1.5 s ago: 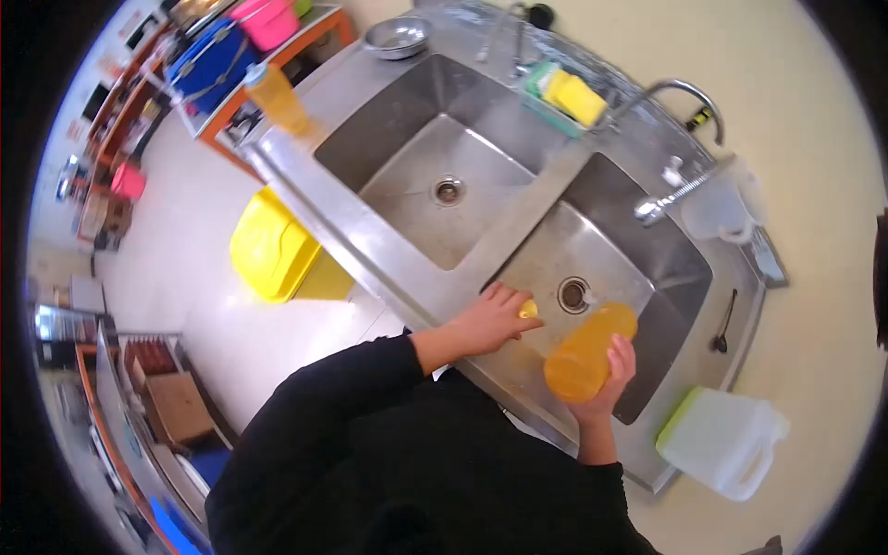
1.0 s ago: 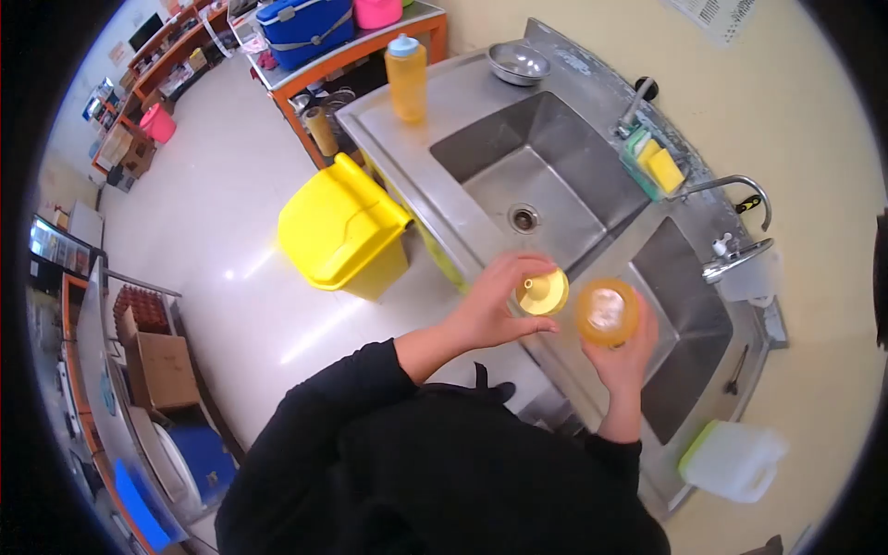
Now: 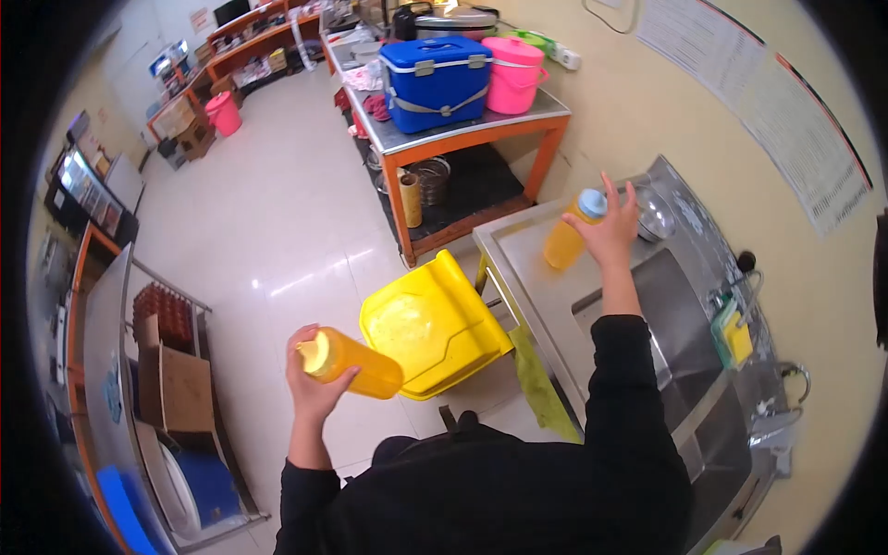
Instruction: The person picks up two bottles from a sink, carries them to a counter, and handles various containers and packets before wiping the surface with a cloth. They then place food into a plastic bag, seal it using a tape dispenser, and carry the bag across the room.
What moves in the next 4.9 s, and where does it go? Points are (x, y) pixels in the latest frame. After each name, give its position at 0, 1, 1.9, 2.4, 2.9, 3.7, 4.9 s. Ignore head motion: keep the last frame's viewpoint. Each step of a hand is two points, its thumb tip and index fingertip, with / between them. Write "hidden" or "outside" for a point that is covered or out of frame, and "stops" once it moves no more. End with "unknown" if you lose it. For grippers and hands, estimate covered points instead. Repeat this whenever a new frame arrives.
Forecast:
squeeze bottle with yellow cap: (354, 365) (188, 324) (203, 180) (214, 144) (235, 102) (261, 61) (312, 12)
yellow nozzle cap: (315, 352) (169, 303) (200, 165) (215, 131) (232, 93) (254, 55) (307, 6)
squeeze bottle with blue cap: (573, 230) (362, 241) (230, 150) (286, 89) (261, 63) (297, 29) outside
left hand: (356, 367)/(317, 335) (184, 310)/(170, 298) (189, 265)/(179, 271) (220, 136)/(214, 132) (214, 151)/(208, 154) (258, 56)/(253, 56) (310, 8)/(308, 7)
right hand: (573, 220)/(609, 179) (325, 224)/(334, 194) (217, 136)/(220, 124) (277, 75)/(286, 65) (258, 53)/(263, 47) (295, 22)/(300, 17) outside

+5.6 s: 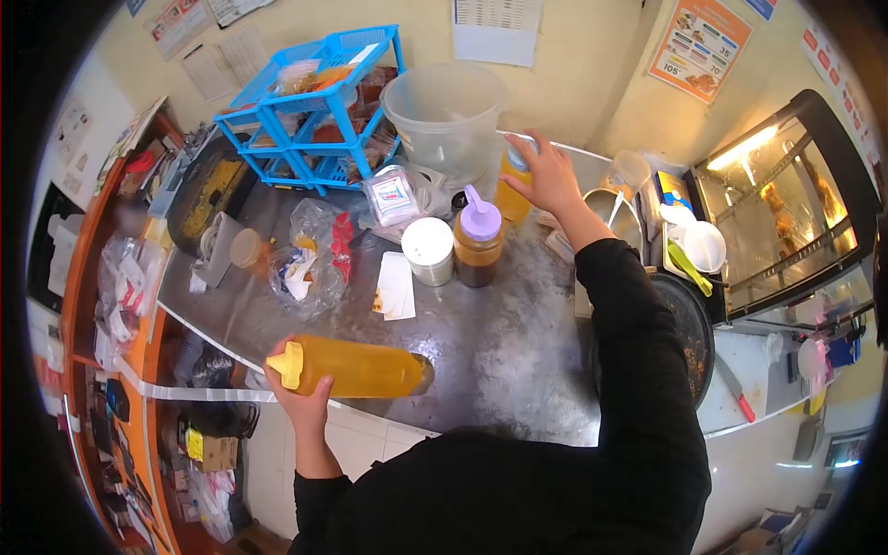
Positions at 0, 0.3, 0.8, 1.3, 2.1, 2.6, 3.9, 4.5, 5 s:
squeeze bottle with yellow cap: (350, 369) (355, 362) (364, 361) (449, 354) (540, 210) stops
yellow nozzle cap: (287, 365) (292, 355) (301, 352) (447, 345) (557, 180) (548, 187) stops
steel bowl with fork: (613, 219) (613, 219) (613, 219) (613, 219) (613, 219) (613, 219) (715, 309) (726, 402) (727, 398)
left hand: (329, 375)/(283, 342) (334, 367)/(289, 332) (345, 367)/(298, 331) (468, 399)/(446, 320) (450, 390)/(412, 304) (423, 386)/(381, 311) (430, 391)/(394, 319) (514, 409)/(480, 325) (435, 410)/(394, 340)
right hand: (504, 177)/(510, 140) (507, 168)/(520, 135) (515, 165)/(535, 126) (469, 401)/(435, 357) (526, 217)/(550, 177) (532, 221)/(564, 180) (748, 339)/(743, 341) (730, 430)/(722, 439) (624, 261)/(618, 247)

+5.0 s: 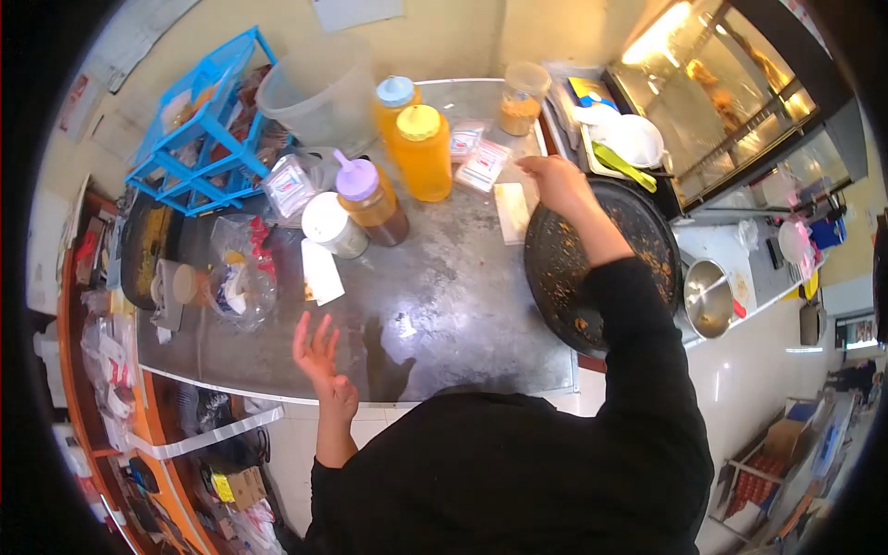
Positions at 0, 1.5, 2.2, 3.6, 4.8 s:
packets of small zip bags: (476, 155) (339, 326) (273, 224) (283, 189) (283, 189)
oil-stained paper napkin: (512, 212) (512, 212) (512, 212) (386, 264) hidden
clear plastic bag with wrappers: (243, 272) (243, 272) (243, 272) (243, 272) (258, 305)
left hand: (341, 381)/(301, 322) (281, 329)/(300, 311) (247, 216)/(240, 212) (259, 330)/(246, 315) (251, 334)/(243, 328)
right hand: (533, 174)/(522, 161) (321, 328)/(315, 294) (356, 291)/(346, 256) (392, 287)/(381, 270) (319, 287)/(308, 278)

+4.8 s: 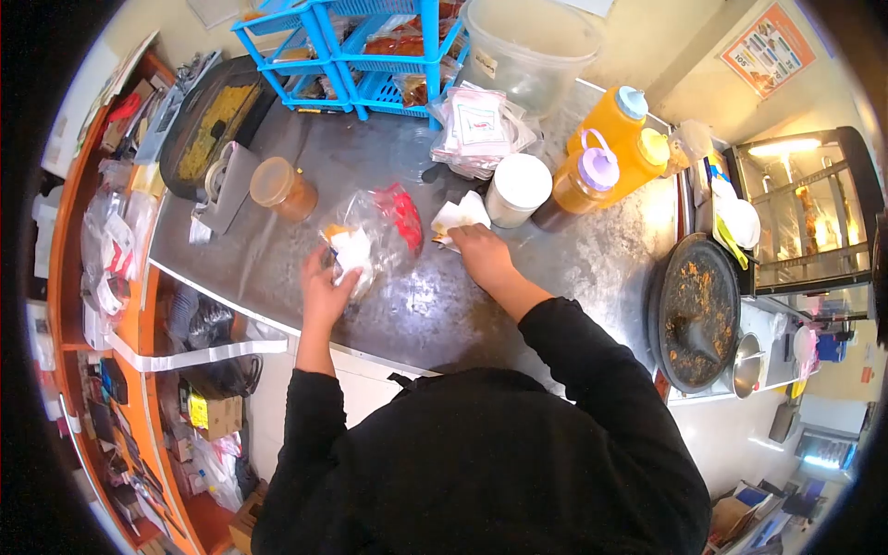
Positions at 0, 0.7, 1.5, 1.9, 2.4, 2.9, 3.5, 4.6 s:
white paper napkin: (459, 218) (463, 219) (661, 231) (677, 195) (595, 272) (527, 316) (530, 312) (541, 313)
clear plastic bag with wrappers: (369, 239) (384, 269) (388, 318) (426, 355) (545, 324) (506, 329) (507, 331) (516, 329)
left hand: (354, 272)/(340, 260) (369, 295)/(361, 286) (360, 339)/(354, 333) (393, 376)/(388, 369) (508, 337)/(503, 328) (248, 312)/(239, 312) (257, 305)/(275, 289) (270, 317)/(281, 306)
right hand: (465, 246)/(453, 232) (456, 245)/(442, 223) (633, 223)/(637, 217) (659, 192)/(657, 194) (566, 279)/(558, 262) (524, 318)/(516, 308) (528, 322)/(520, 309) (531, 325)/(524, 313)

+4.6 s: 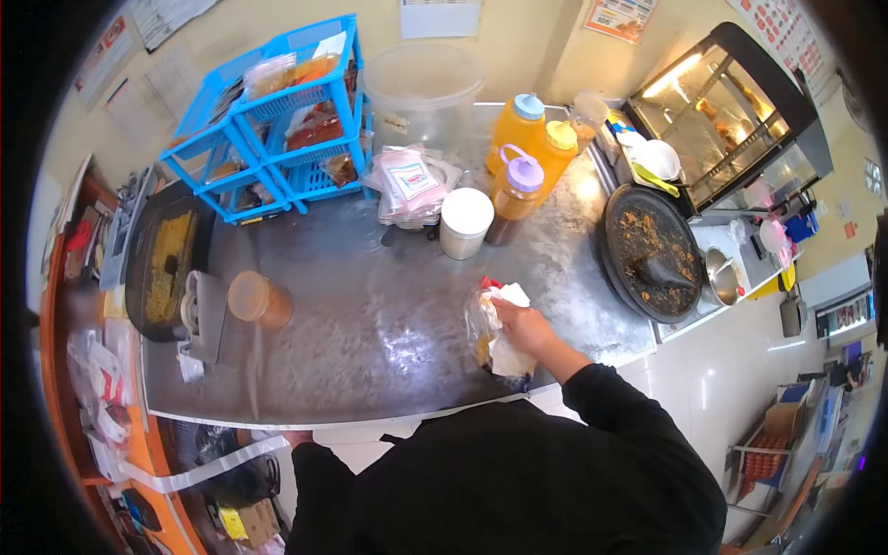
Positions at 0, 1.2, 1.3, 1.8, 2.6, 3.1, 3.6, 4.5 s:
white paper napkin: (509, 308) (513, 287) (519, 282) (472, 290) (431, 322) stops
clear plastic bag with wrappers: (494, 330) (460, 318) (465, 321) (438, 323) (417, 328) (420, 331) (398, 346) (397, 349)
jar with white lid: (466, 222) (466, 222) (466, 222) (466, 222) (458, 218) (518, 253) stops
black plastic spoon: hidden hidden hidden hidden hidden hidden (447, 222) (446, 168)
left hand: (275, 408)/(282, 396) (495, 388)/(497, 337) (488, 380)/(489, 342) (431, 325)/(412, 306) (455, 340)/(444, 306) (454, 343)/(444, 311) (429, 368)/(424, 334) (429, 368)/(423, 335)
right hand: (506, 324)/(497, 316) (512, 296)/(506, 290) (521, 290)/(515, 284) (474, 314)/(458, 300) (451, 232)/(464, 186) (448, 269)/(447, 261) (442, 241)/(453, 227) (457, 200)/(458, 186)

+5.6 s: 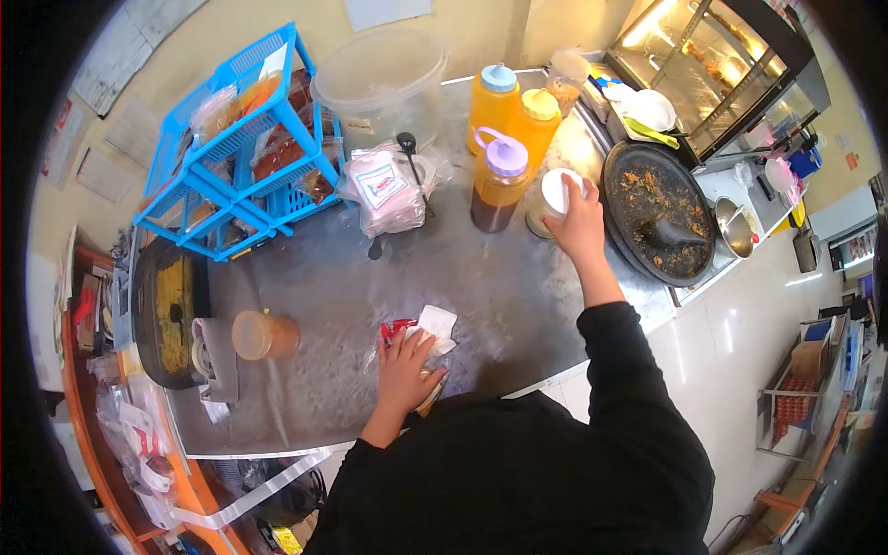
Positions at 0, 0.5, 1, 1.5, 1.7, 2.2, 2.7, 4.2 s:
squeeze bottle with yellow cap: (534, 130) (534, 130) (534, 130) (534, 130) (534, 130) (525, 122) (513, 109) (557, 87)
yellow nozzle cap: (540, 104) (540, 104) (540, 104) (540, 104) (540, 104) (524, 95) (507, 78) (558, 59)
squeeze bottle with blue cap: (493, 105) (493, 105) (493, 105) (470, 107) stops
jar with white lid: (556, 200) (555, 165) (564, 160) stops
right hand: (547, 220)/(567, 175) (565, 187)/(558, 138) (507, 70)/(497, 33) (473, 102)/(443, 76) (467, 104)/(443, 64) (548, 127)/(509, 91) (526, 105)/(496, 71) (554, 64)/(547, 35)

